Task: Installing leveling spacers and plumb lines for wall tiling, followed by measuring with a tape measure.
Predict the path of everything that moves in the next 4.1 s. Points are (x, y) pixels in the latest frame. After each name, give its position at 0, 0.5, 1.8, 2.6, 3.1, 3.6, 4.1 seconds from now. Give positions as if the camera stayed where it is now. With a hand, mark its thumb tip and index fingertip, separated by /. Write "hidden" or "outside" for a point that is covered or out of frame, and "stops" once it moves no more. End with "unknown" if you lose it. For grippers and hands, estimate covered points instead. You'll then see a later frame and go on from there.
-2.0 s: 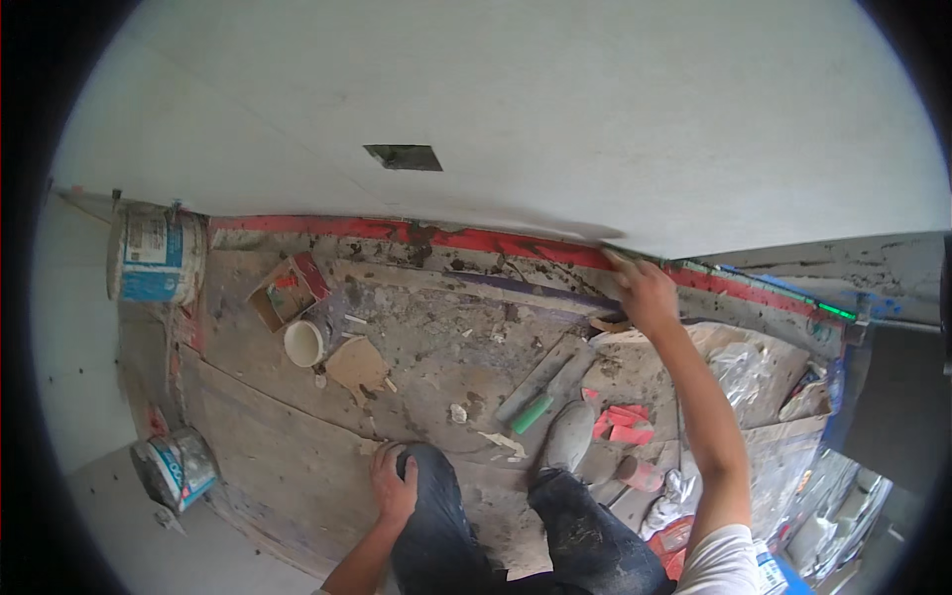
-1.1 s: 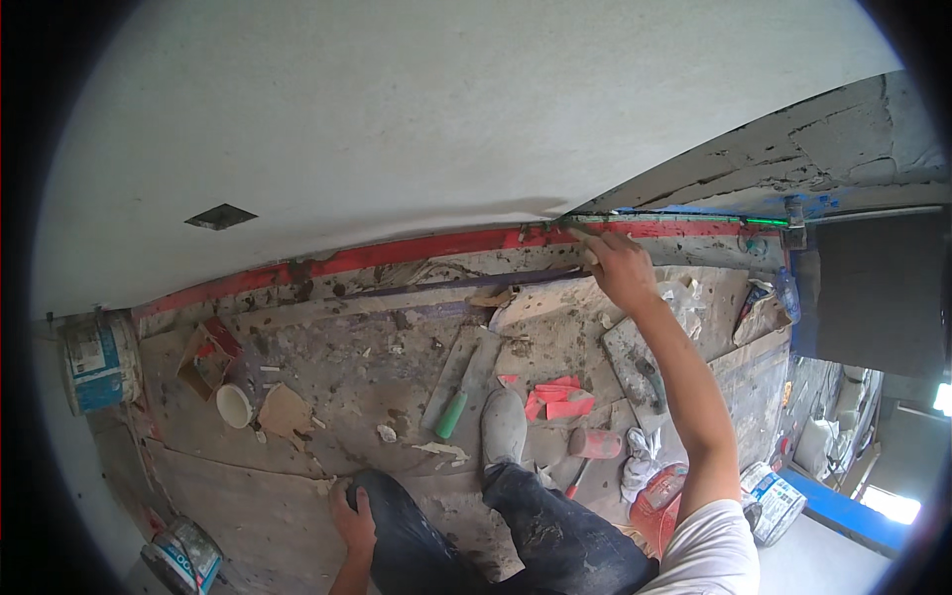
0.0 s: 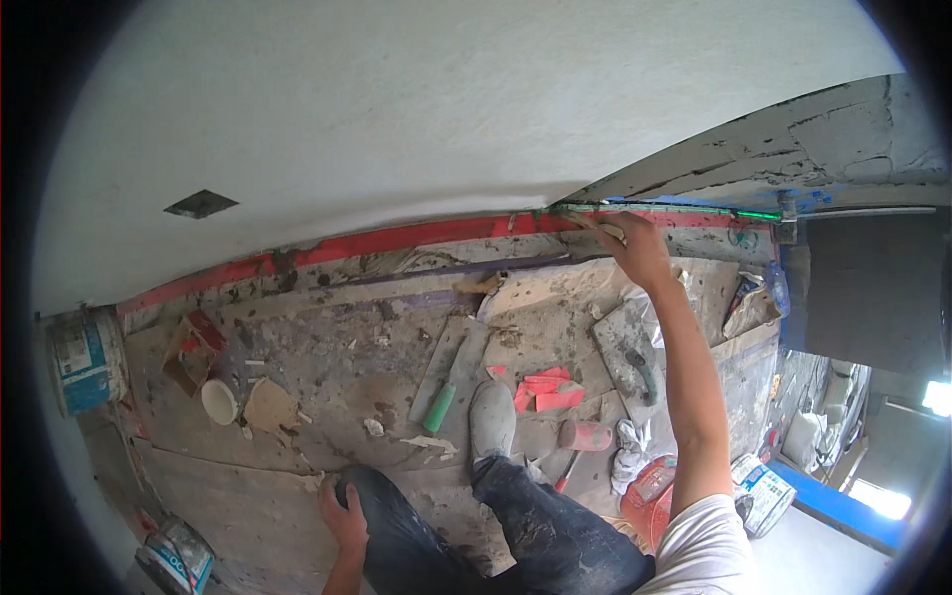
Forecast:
wooden-handled paintbrush: (589, 222) (594, 217) (419, 307) (690, 535) hidden hidden hidden
left hand: (349, 487)/(331, 478) (352, 482)/(335, 470) (351, 476)/(333, 466) (318, 469)/(298, 454) (318, 526)/(304, 525) (331, 466)/(310, 454) (325, 490)/(300, 482)
right hand: (594, 232)/(601, 223) (605, 226)/(604, 214) (463, 343)/(460, 320) (697, 524)/(693, 524) (704, 517)/(702, 518) (757, 527)/(754, 527) (744, 540)/(739, 538)

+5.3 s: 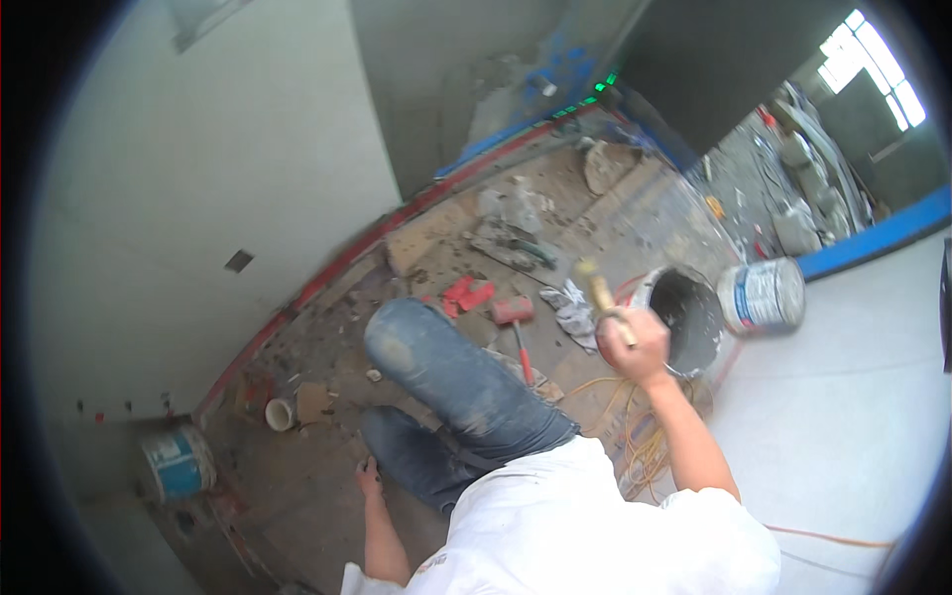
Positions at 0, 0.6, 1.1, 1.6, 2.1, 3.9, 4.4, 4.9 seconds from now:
wooden-handled paintbrush: (602, 296) (637, 481) (601, 520) hidden hidden hidden hidden hidden
upside-down white and blue bucket: (178, 463) (178, 463) (178, 463) (178, 463) (178, 463) (185, 472) (177, 466) (217, 586)
left hand: (374, 453)/(366, 457) (361, 485)/(364, 492) (341, 451)/(340, 443) (385, 475)/(378, 479) (392, 469)/(401, 471) (166, 491)/(178, 494) (183, 519)/(186, 519) outside
right hand: (611, 326)/(617, 313) (635, 482)/(640, 485) (612, 530)/(613, 528) (584, 404)/(585, 413) (375, 323)/(371, 315) (162, 417)/(173, 413) (166, 460)/(174, 457) (178, 546)/(184, 541)

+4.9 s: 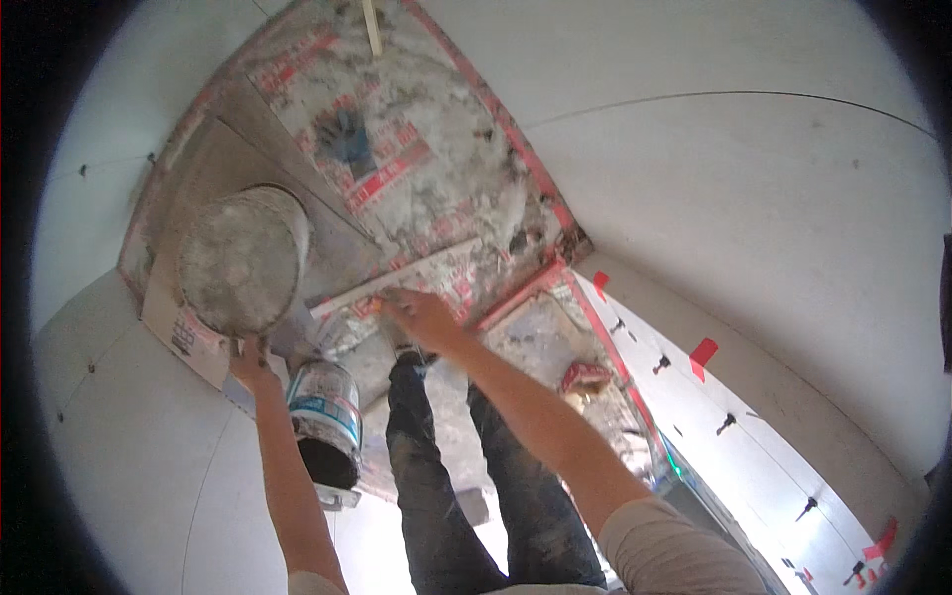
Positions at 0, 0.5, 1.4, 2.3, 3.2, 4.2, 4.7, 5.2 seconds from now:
handful of tile leveling spacers: hidden hidden (479, 277) (444, 297) (527, 433) (601, 546) (606, 478) (593, 416)
left hand: (244, 345)/(234, 334) (303, 375)/(292, 363) (469, 260)/(478, 261) (450, 277)/(452, 282) (543, 409)/(535, 417) (611, 554)/(610, 544) (613, 481)/(612, 473) (593, 411)/(589, 404)
right hand: (380, 308)/(383, 292) (547, 269)/(551, 257) (545, 241)/(551, 229) (539, 249)/(547, 234) (570, 436)/(559, 429) (611, 547)/(611, 545) (616, 480)/(612, 475) (603, 428)/(601, 421)

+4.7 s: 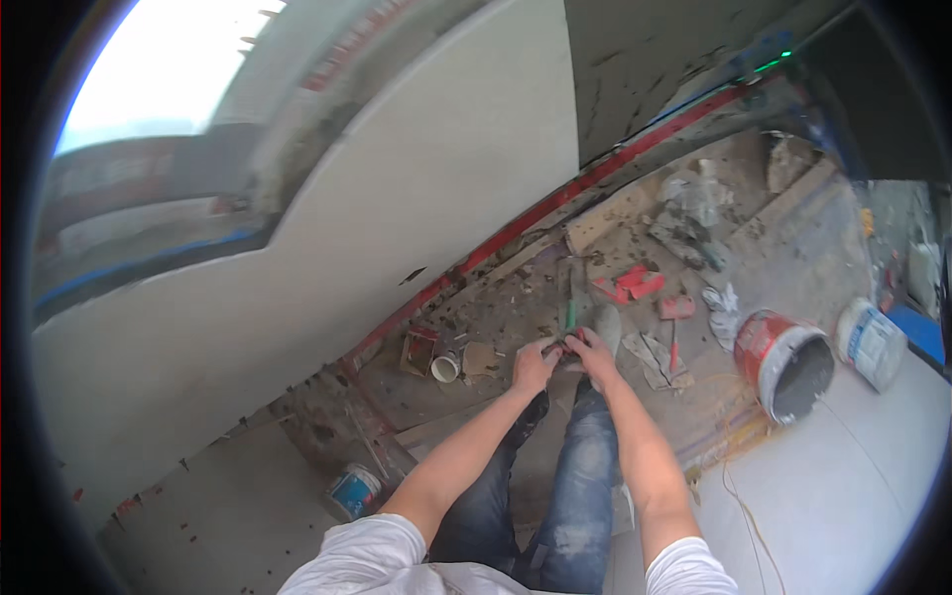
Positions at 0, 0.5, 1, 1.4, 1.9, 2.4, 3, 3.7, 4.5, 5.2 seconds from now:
handful of tile leveling spacers: (567, 347) (521, 295) (516, 297) (512, 299) stops
black tile leveling spacer: hidden hidden (516, 317) (475, 349) (448, 320) (448, 330) (446, 313) (447, 298) (440, 291) (434, 278)
left hand: (559, 349)/(552, 339) (502, 303)/(495, 303) (516, 314)/(519, 304) (458, 351)/(467, 346) (444, 326)/(450, 318) (440, 334)/(447, 327) (446, 320)/(450, 317) (439, 298)/(444, 298) (431, 299)/(435, 288) (431, 303)/(438, 298)
right hand: (567, 339)/(565, 334) (527, 293)/(531, 283) (519, 326)/(523, 309) (488, 358)/(494, 345) (459, 315)/(464, 308) (450, 335)/(450, 322) (450, 318)/(450, 312) (449, 304)/(452, 299) (444, 297)/(448, 298) (437, 284)/(443, 284)

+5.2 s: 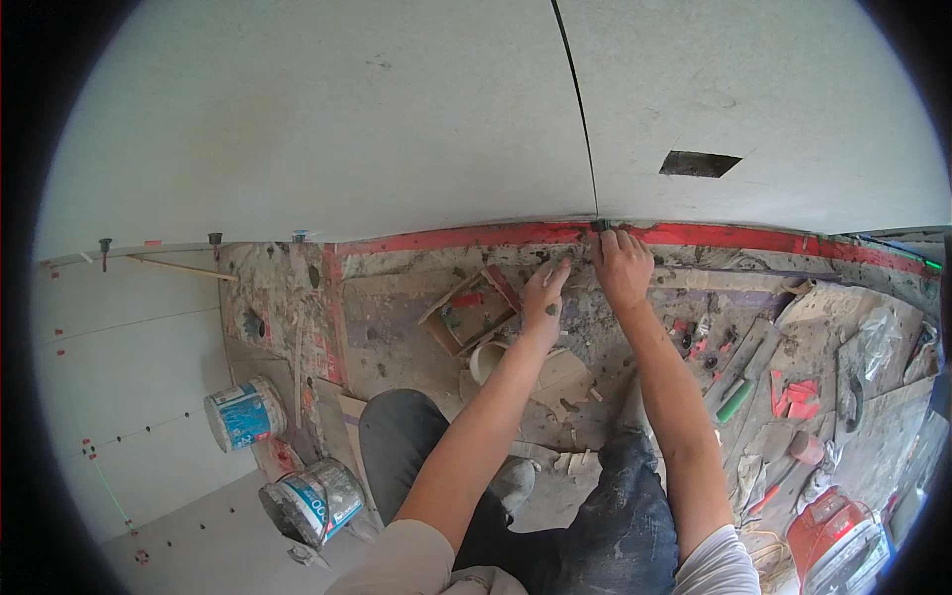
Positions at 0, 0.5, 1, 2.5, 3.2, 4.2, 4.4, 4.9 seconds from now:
left hand: (562, 260)/(557, 260) (576, 256)/(575, 256) (592, 227)/(596, 233) (588, 234)/(588, 243) (595, 232)/(602, 238) (591, 229)/(600, 235) (591, 222)/(584, 227) (600, 221)/(583, 223)
right hand: (597, 238)/(608, 245) (597, 232)/(607, 241) (602, 231)/(602, 241) (595, 221)/(593, 225) (608, 219)/(596, 227) (605, 217)/(593, 229) (597, 234)/(596, 239) (593, 238)/(595, 242)

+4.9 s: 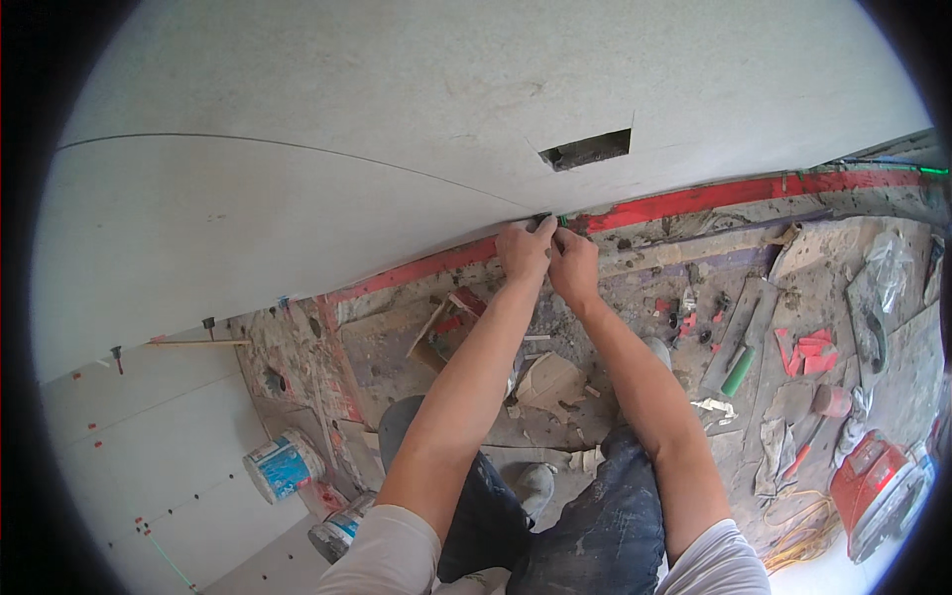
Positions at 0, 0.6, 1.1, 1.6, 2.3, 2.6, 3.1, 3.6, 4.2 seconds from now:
black tile leveling spacer: hidden hidden hidden (633, 377) outside hidden hidden hidden hidden
left hand: (552, 216)/(538, 221) (530, 243)/(508, 236) (600, 320)/(582, 307) (585, 381)/(619, 358) outside/(196, 543) unknown
right hand: (547, 236)/(551, 239) (610, 287)/(620, 278) (683, 329)/(697, 320) (639, 400)/(643, 352) outside unknown

